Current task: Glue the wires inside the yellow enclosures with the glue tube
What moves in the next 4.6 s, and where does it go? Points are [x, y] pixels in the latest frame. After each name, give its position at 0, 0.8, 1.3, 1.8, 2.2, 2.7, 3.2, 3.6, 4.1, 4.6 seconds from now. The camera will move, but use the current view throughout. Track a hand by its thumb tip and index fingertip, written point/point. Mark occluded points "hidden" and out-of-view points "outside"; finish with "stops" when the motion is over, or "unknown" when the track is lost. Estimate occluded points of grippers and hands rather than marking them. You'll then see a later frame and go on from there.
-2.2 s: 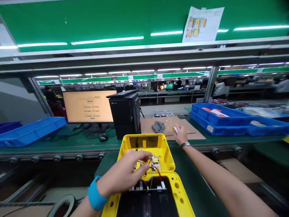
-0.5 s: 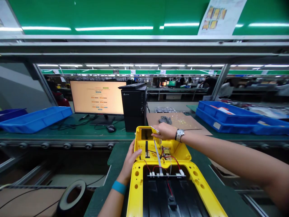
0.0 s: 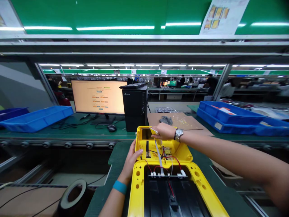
yellow and white glue tube: [155, 132] [153, 132] [150, 133] [181, 146] [254, 174] [242, 176] [242, 175] [240, 174] [238, 174] [217, 171]
open yellow enclosure with wiring: [167, 172] [166, 171] [166, 171] [166, 172] [165, 176] [165, 176] [164, 175] [164, 174] [165, 175] [165, 177]

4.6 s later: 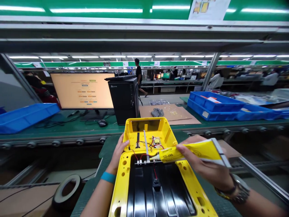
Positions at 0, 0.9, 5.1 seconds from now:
yellow and white glue tube: [192, 153] [182, 153] [168, 119]
open yellow enclosure with wiring: [151, 164] [154, 163] outside
green conveyor pallet: [154, 176] [154, 176] outside
left hand: [130, 139]/[129, 131] [129, 140]/[128, 130] [160, 173]/[159, 164]
right hand: [179, 148]/[182, 149] [169, 149]/[173, 152] [285, 175]/[281, 159]

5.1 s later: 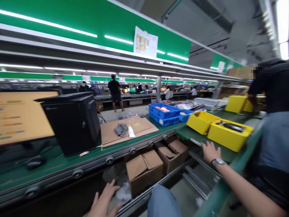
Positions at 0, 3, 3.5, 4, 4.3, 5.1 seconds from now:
green conveyor pallet: [212, 140] [192, 127] hidden hidden hidden hidden
right hand: [204, 155]/[201, 144] [137, 136]/[136, 135] unknown

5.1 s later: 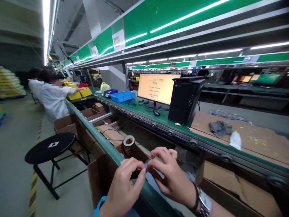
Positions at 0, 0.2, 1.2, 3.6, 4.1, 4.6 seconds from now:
open yellow enclosure with wiring: [80, 93] [80, 93] [80, 93] [130, 125] [144, 136] [227, 167]
green conveyor pallet: hidden hidden hidden [134, 139] [144, 153] hidden
left hand: [144, 169]/[145, 175] [142, 164]/[141, 172] [145, 166]/[147, 169] [152, 168]/[142, 157] [179, 209]/[171, 184] [205, 184]/[211, 177]
right hand: [154, 169]/[148, 170] [154, 171]/[145, 171] [155, 164]/[160, 144] unknown

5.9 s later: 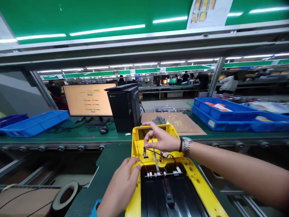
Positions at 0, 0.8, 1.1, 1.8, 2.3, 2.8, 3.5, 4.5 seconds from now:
small piece of black tape: [140, 125] [130, 137] [131, 140] [161, 121] [172, 148] [163, 152] hidden hidden
left hand: [138, 163]/[142, 163] [136, 163]/[142, 162] [137, 163]/[142, 164] [153, 157]/[146, 159] [160, 157]/[158, 155] [166, 155]/[164, 154] [165, 160]/[163, 159] [168, 155]/[164, 161]
right hand: [145, 148]/[142, 126] [139, 163]/[130, 140] [138, 161]/[133, 140] [161, 135]/[161, 123] [180, 147]/[175, 149] [171, 151]/[166, 153] [182, 123]/[181, 123] [171, 132]/[170, 128]

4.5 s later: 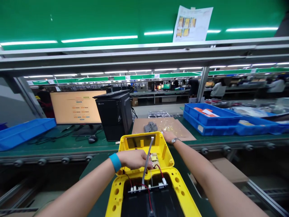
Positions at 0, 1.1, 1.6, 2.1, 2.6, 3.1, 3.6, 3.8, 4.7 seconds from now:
yellow and white glue tube: [163, 133] [147, 133] [140, 140] [138, 140] [135, 141] [131, 147] [191, 155] [206, 180] [202, 179]
open yellow enclosure with wiring: [147, 180] [153, 187] [153, 188] [153, 188] [154, 187] [154, 186] [153, 186] stops
left hand: [154, 166]/[151, 172] [123, 163]/[123, 152] stops
right hand: [161, 139]/[161, 134] [140, 137]/[147, 141] [138, 143]/[143, 145] [138, 145]/[141, 146] [137, 146]/[140, 146] [136, 148]/[135, 148] [171, 152]/[173, 156] [184, 173]/[183, 176] [183, 175]/[185, 180]

